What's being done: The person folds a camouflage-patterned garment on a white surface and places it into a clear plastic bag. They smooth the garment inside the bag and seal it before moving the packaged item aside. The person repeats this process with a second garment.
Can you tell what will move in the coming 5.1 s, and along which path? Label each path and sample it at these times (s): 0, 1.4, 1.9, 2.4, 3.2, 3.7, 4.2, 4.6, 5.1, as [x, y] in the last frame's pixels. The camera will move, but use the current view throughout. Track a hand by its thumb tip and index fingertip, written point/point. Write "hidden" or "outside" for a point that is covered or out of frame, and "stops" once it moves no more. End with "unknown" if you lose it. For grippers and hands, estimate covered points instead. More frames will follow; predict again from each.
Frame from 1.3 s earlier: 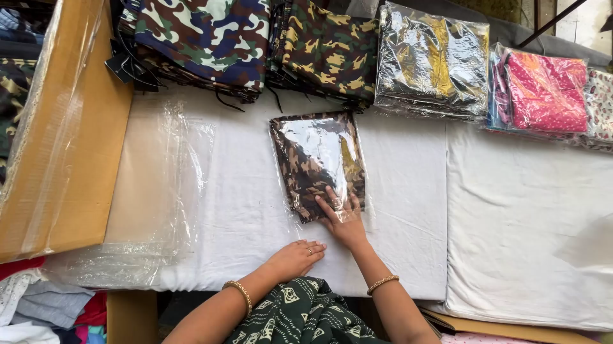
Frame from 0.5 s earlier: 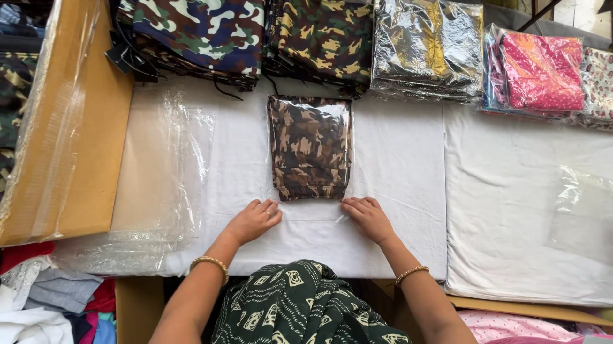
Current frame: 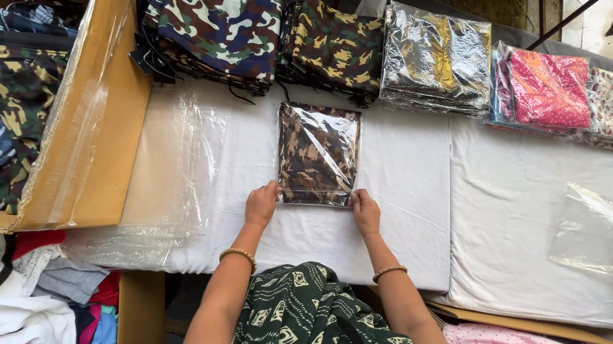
brown camouflage garment in clear plastic bag: [318, 155] [317, 150] [320, 147] [319, 145] [381, 64] [449, 47] stops
left hand: [276, 190]/[275, 192] [309, 185]/[303, 185] [311, 183]/[305, 179] [303, 192]/[311, 180] [315, 192]/[322, 176] [313, 185]/[317, 166] [315, 185]/[319, 166] [315, 180]/[319, 163] [71, 71]/[63, 59]
right hand: [353, 194]/[353, 196] [350, 187]/[353, 190] [319, 202]/[320, 186] [328, 198]/[323, 183] [436, 79]/[443, 66] [491, 73]/[492, 72] [488, 77]/[520, 74] [417, 90]/[428, 76] [297, 225]/[299, 198]

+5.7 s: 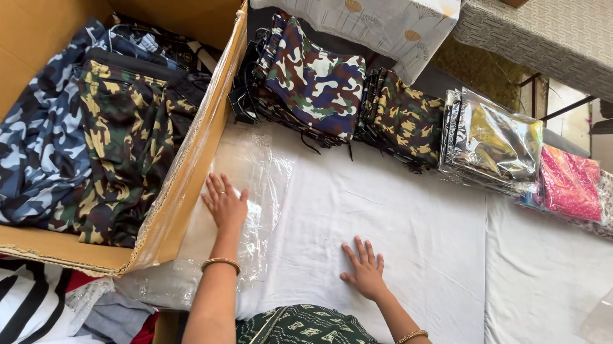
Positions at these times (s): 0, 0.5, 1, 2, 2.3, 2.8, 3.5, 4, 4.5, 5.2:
clear plastic bag: [235, 205] [251, 216] [340, 229] [339, 208] [339, 209] [351, 203] [345, 214] [337, 211] stops
green and tan camouflage pants: [410, 117] [410, 117] [410, 117] [410, 117] [410, 117] [410, 117] [410, 117] [410, 117] [391, 91] [400, 102]
left hand: [250, 188]/[224, 173] [286, 231]/[286, 213] [328, 266]/[350, 247] [338, 252]/[336, 248] [338, 257]/[338, 247] [350, 238]/[351, 234] [359, 259]/[365, 253] [333, 261]/[337, 239] [335, 257]/[337, 237] [334, 255]/[337, 235]
right hand: [341, 277]/[344, 246] [339, 273]/[343, 244] [380, 246]/[380, 238] [370, 263]/[368, 252] [346, 278]/[346, 259] [350, 280]/[352, 263] [326, 248]/[325, 232] [367, 141]/[380, 125] [395, 101]/[392, 97] [416, 111]/[415, 105]

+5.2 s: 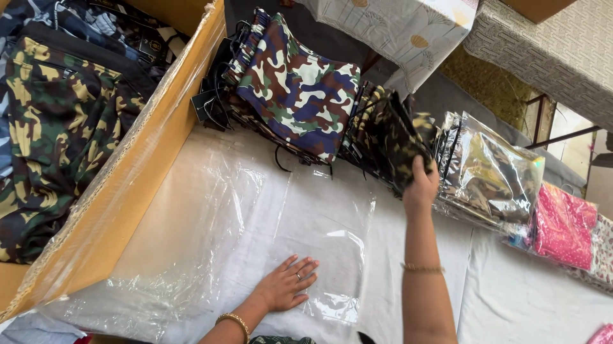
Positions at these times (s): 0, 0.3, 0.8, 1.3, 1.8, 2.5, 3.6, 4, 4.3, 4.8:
green and tan camouflage pants: [402, 141] [340, 233] [325, 250] [322, 257] [339, 258] [333, 256] [295, 252] [295, 255] [293, 250] [331, 256]
left hand: [308, 298]/[315, 273] [279, 249]/[293, 239] [284, 262]/[287, 251] [263, 246]/[265, 238] [260, 243]/[261, 235] [258, 243]/[258, 233] [235, 229]/[253, 232] [237, 231]/[258, 232] [258, 247]/[256, 232] [280, 296]/[282, 302]
right hand: [418, 156]/[419, 148] [329, 282]/[327, 256] [292, 275]/[304, 253] [387, 270]/[384, 261] [357, 275]/[373, 257] [311, 273]/[322, 253] [279, 265]/[286, 248] [256, 274]/[264, 253] [331, 273]/[347, 261] [372, 271]/[379, 262]

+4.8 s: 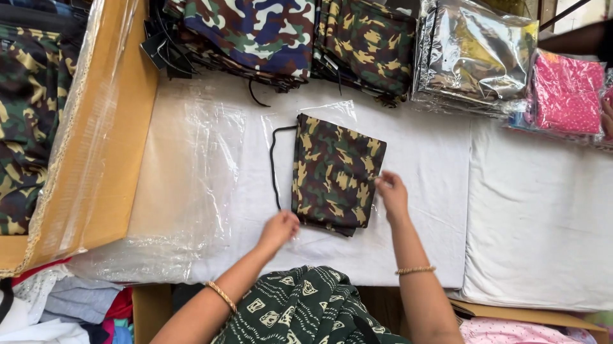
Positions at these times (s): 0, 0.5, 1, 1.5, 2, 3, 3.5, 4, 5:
clear plastic bag: [314, 164] [314, 164] [314, 164] [314, 164] [314, 164] [314, 164] [314, 164] [314, 164] [329, 165]
green and tan camouflage pants: [335, 175] [339, 175] [339, 167] [332, 175] [333, 175] [331, 176] [328, 176] [329, 181] [384, 210]
left hand: [293, 219]/[297, 224] [316, 202]/[304, 193] [349, 226]/[343, 198] [281, 224]/[291, 204] [289, 181]/[297, 174] [317, 208]/[319, 195] [272, 194]/[275, 188] [310, 207]/[300, 194] [317, 214]/[327, 199]
right hand: [377, 180]/[383, 171] [362, 192]/[371, 182] [330, 184]/[340, 174] [362, 202]/[367, 194] [342, 201]/[346, 194] [352, 193]/[353, 187] [348, 203]/[356, 194] [351, 196]/[367, 174] [387, 228]/[389, 220]

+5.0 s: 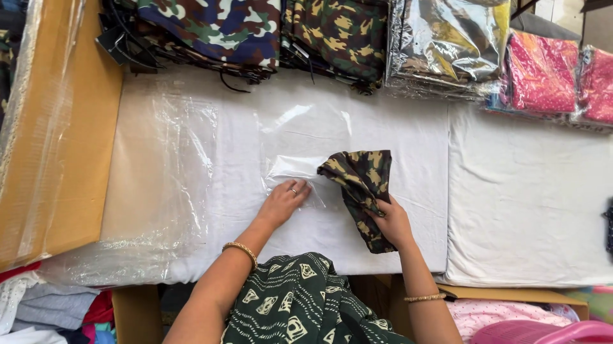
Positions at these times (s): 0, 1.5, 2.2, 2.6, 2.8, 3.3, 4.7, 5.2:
clear plastic bag: [306, 153] [325, 156] [324, 161] [324, 157] [324, 153] [323, 162] [314, 156] [317, 152]
green and tan camouflage pants: [364, 194] [329, 181] [329, 173] [326, 173] [327, 173] [326, 180] [317, 172] [317, 168]
left hand: [300, 203]/[308, 187] [329, 218]/[355, 204] [324, 228]/[346, 213] [323, 229]/[344, 213] [313, 232]/[340, 215] [303, 230]/[287, 204] [298, 224]/[290, 208] [297, 219]/[292, 208]
right hand: [368, 212]/[370, 204] [336, 202]/[339, 194] [338, 189]/[342, 168] [337, 165]/[347, 141] [336, 156]/[348, 138] [301, 199]/[293, 188] [274, 154]/[265, 133] [310, 235]/[302, 213]

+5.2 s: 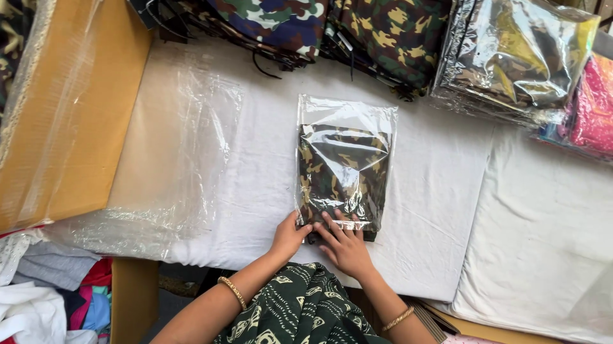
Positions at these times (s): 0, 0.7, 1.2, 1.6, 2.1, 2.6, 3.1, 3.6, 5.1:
clear plastic bag: [345, 162] [341, 169] [341, 164] [341, 164] [343, 168] [343, 168] [346, 168] [346, 167] [348, 193]
green and tan camouflage pants: [342, 180] [343, 167] [341, 158] [342, 159] [344, 162] [344, 162] [346, 166] [346, 166] [346, 192]
left hand: [310, 227]/[307, 213] [301, 237]/[304, 221] [302, 234]/[305, 220] [303, 235]/[307, 221] [293, 206]/[294, 201] [290, 204]/[292, 182] [302, 214]/[302, 214] [301, 190]/[295, 195] [342, 203]/[343, 176]
right hand: [321, 247]/[317, 224] [332, 221]/[322, 197] [321, 222]/[326, 190] [345, 210]/[367, 190] [334, 267]/[333, 254] [377, 222]/[378, 203] [381, 228]/[374, 224] [371, 214]/[382, 207] [381, 199]/[404, 182]

